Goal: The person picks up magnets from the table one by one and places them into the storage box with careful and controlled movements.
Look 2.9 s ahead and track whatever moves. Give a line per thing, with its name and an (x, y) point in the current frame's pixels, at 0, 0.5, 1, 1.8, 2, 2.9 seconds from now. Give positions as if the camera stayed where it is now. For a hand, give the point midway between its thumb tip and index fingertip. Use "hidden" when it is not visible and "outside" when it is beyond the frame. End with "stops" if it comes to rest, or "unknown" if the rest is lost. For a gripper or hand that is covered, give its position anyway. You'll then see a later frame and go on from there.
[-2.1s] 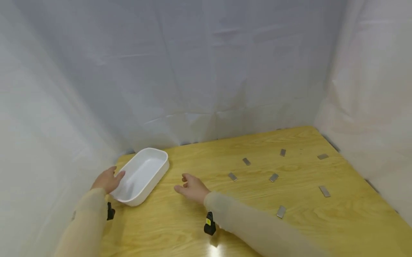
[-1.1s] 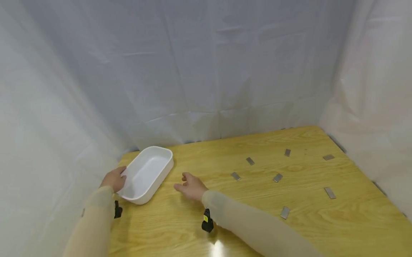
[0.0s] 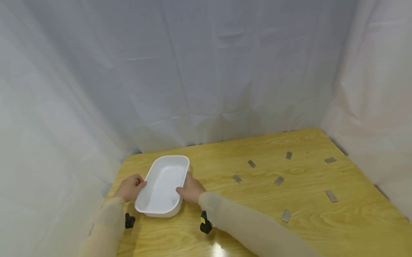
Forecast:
white plastic storage box: (163, 186) (165, 190) (173, 196) (194, 207) (197, 209) (204, 212)
left hand: (142, 181) (145, 185) (151, 193) (171, 206) (174, 207) (179, 212)
right hand: (177, 177) (182, 179) (190, 184) (209, 193) (212, 194) (218, 197)

